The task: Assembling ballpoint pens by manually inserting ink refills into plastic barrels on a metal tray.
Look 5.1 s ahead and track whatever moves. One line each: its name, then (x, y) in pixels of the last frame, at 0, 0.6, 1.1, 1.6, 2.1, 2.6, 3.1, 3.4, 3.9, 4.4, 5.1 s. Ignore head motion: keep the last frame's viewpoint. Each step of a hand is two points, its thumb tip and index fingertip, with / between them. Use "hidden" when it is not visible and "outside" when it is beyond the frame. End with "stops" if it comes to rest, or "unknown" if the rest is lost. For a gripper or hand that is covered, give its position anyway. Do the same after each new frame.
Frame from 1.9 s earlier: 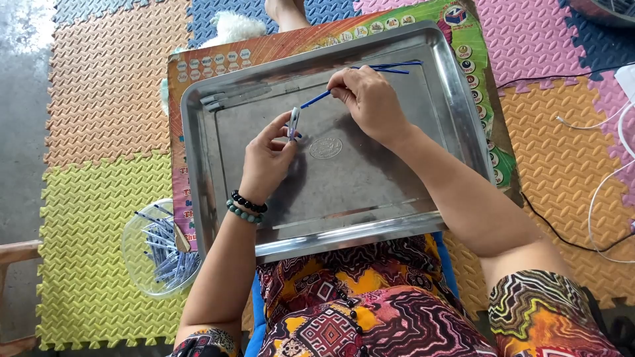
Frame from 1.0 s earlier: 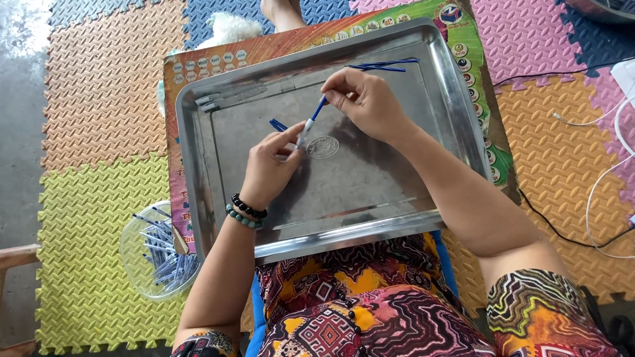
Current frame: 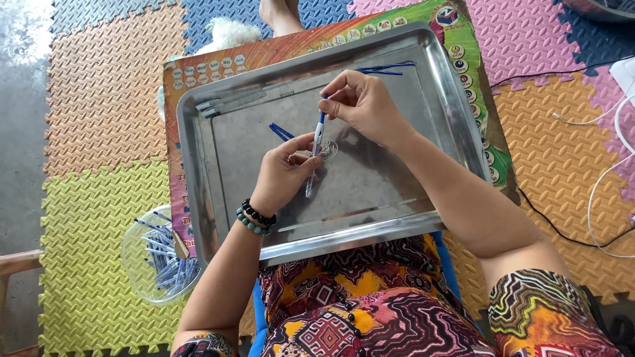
clear pen barrel with white clip: (316, 154) (314, 155) (314, 156) (314, 158) (314, 158) (131, 183) hidden hidden hidden hidden hidden
clear pen barrel with white clip: (226, 101) (226, 101) (226, 101) (226, 101) (226, 101) (226, 101) (226, 101) (226, 101) (229, 101) (224, 110) (312, 157)
left hand: (320, 164)/(317, 134) (319, 160)/(316, 131) (317, 159)/(313, 132) (318, 162)/(316, 135) (319, 163)/(315, 135) (143, 196)/(132, 186) (140, 217)/(133, 216) (173, 122)/(172, 109) (208, 118)/(212, 102) (223, 120)/(215, 109) (317, 142)/(315, 124)
right hand: (318, 103)/(323, 94) (320, 101)/(320, 105) (318, 115)/(317, 118) (317, 120)/(315, 119) (318, 119)/(322, 123) (339, 91)/(337, 88) (304, 103)/(297, 97) (301, 90)/(286, 87) (325, 108)/(326, 108) (340, 106)/(336, 102) (317, 109)/(323, 97)

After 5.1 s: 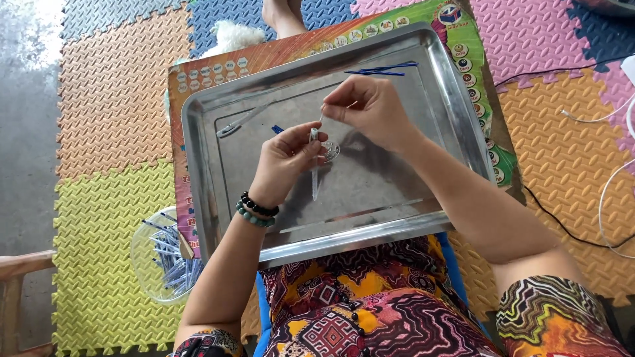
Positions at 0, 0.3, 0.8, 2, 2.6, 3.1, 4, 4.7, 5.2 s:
clear pen barrel with white clip: (315, 159) (314, 161) (301, 162) (273, 152) (253, 146) (290, 154) (309, 156) (308, 154) (311, 138)
short blue pen plunger: (280, 129) (280, 129) (280, 129) (280, 129) (281, 135) (307, 116) (318, 119) (313, 127) (322, 111)
thin blue ink refill: (375, 73) (375, 73) (369, 73) (288, 114) hidden hidden hidden hidden hidden
left hand: (320, 143)/(319, 125) (321, 146)/(318, 128) (307, 141)/(308, 123) (283, 151)/(285, 121) (258, 130)/(251, 105) (301, 145)/(296, 122) (318, 152)/(317, 128) (317, 147)/(314, 125) (311, 151)/(314, 133)
right hand: (319, 110)/(325, 98) (312, 128)/(317, 117) (388, 73)/(390, 67) (293, 102)/(296, 100) (291, 141)/(298, 133) (320, 111)/(320, 109) (317, 114)/(321, 104) (311, 120)/(317, 113) (323, 102)/(325, 105)

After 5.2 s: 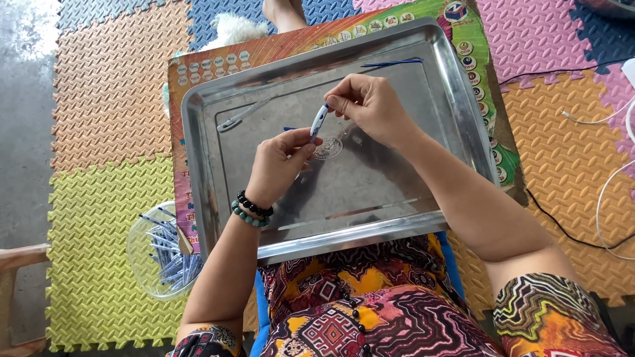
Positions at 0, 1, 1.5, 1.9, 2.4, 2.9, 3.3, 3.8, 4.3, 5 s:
clear pen barrel with white clip: (314, 134) (290, 121) (136, 213) hidden hidden hidden hidden hidden hidden hidden
clear pen barrel with white clip: (243, 116) (243, 116) (243, 116) (243, 116) (243, 115) (311, 142) (321, 156) (316, 154) (304, 157) (303, 157)
thin blue ink refill: (392, 63) (392, 63) (392, 63) (392, 63) (384, 65) (384, 83) (385, 101) (367, 99) (356, 97) (325, 118)
left hand: (312, 148)/(316, 129) (284, 142)/(283, 124) (149, 228)/(142, 225) (165, 150)/(159, 134) (225, 133)/(225, 126) (302, 125)/(304, 113) (320, 144)/(320, 128) (312, 141)/(315, 123) (309, 145)/(308, 121) (310, 150)/(314, 128)
right hand: (326, 98)/(328, 100) (332, 98)/(330, 95) (339, 127)/(347, 125) (346, 118)/(351, 116) (394, 60)/(393, 61) (333, 95)/(334, 85) (309, 116)/(316, 106) (324, 119)/(324, 110) (364, 96)/(367, 92) (338, 106)/(336, 104)

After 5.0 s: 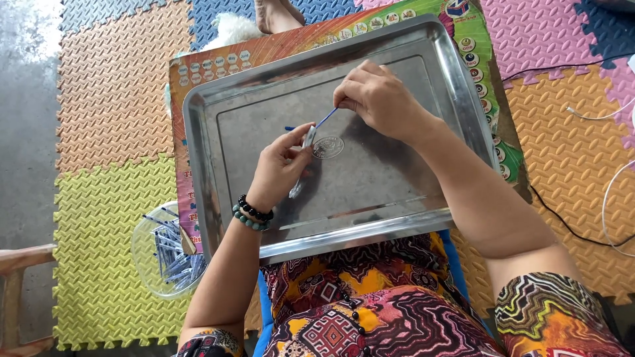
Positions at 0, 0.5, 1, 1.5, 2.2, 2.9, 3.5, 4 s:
clear pen barrel with white clip: (304, 157) (296, 150) (284, 148) (296, 141) (315, 155) (312, 151) (320, 133) (320, 136)
short blue pen plunger: (292, 129) (292, 129) (302, 122) (312, 116) (321, 110) (317, 118) (328, 101) (326, 103)
left hand: (312, 149)/(315, 127) (300, 142)/(297, 114) (285, 135)/(281, 112) (299, 145)/(297, 120) (322, 153)/(320, 121) (318, 146)/(315, 119) (319, 153)/(321, 139) (318, 155)/(322, 142)
right hand: (339, 104)/(337, 103) (303, 121)/(288, 105) (310, 120)/(315, 115) (318, 108)/(323, 105) (318, 104)/(323, 91) (316, 111)/(323, 103) (329, 91)/(332, 95) (327, 97)/(331, 101)

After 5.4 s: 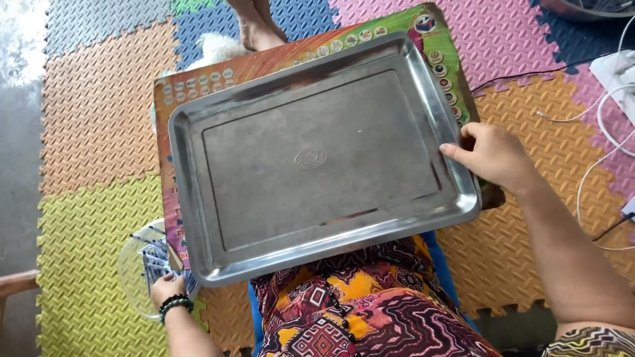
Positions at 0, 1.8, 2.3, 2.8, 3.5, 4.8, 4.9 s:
large shallow metal tray: (319, 159) hidden outside hidden hidden hidden hidden
deep metal tray of pen parts: hidden hidden hidden hidden outside (294, 142) (294, 141)
left hand: (183, 274)/(175, 272) (121, 143)/(130, 145) (283, 98)/(285, 76) (356, 129)/(365, 113) (341, 135)/(347, 123) (200, 194)/(203, 194) (219, 213)/(223, 211)

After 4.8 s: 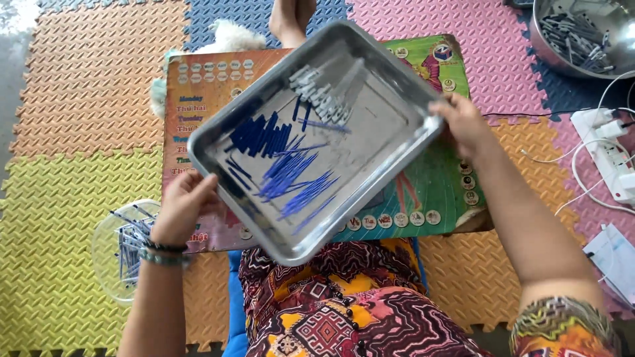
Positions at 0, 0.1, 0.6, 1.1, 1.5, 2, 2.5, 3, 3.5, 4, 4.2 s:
deep metal tray of pen parts: (316, 139) (317, 138) (338, 124) (325, 131) (326, 129) (326, 129) (326, 129) (326, 129) (326, 129) (330, 137) (331, 150)
clear pen barrel with white clip: hidden hidden hidden hidden hidden hidden (317, 144) (314, 155) (314, 155) (293, 172) (291, 170)
left hand: (214, 176)/(215, 177) (233, 197)/(234, 196) (282, 233)/(295, 223) (291, 188)/(292, 176) (288, 187)/(286, 172) (292, 180)/(292, 174) (320, 138)/(326, 127) (319, 144)/(325, 133) (316, 142)/(322, 129) (294, 162)/(296, 146) (284, 159)/(288, 139)
right hand: (432, 111)/(435, 99) (433, 85)/(435, 79) (398, 126)/(401, 81) (338, 59)/(303, 48) (327, 142)/(327, 138) (334, 141)/(335, 137) (340, 107)/(339, 102) (329, 118)/(327, 116) (328, 124)/(320, 116) (342, 211)/(339, 207) (337, 235)/(338, 224)

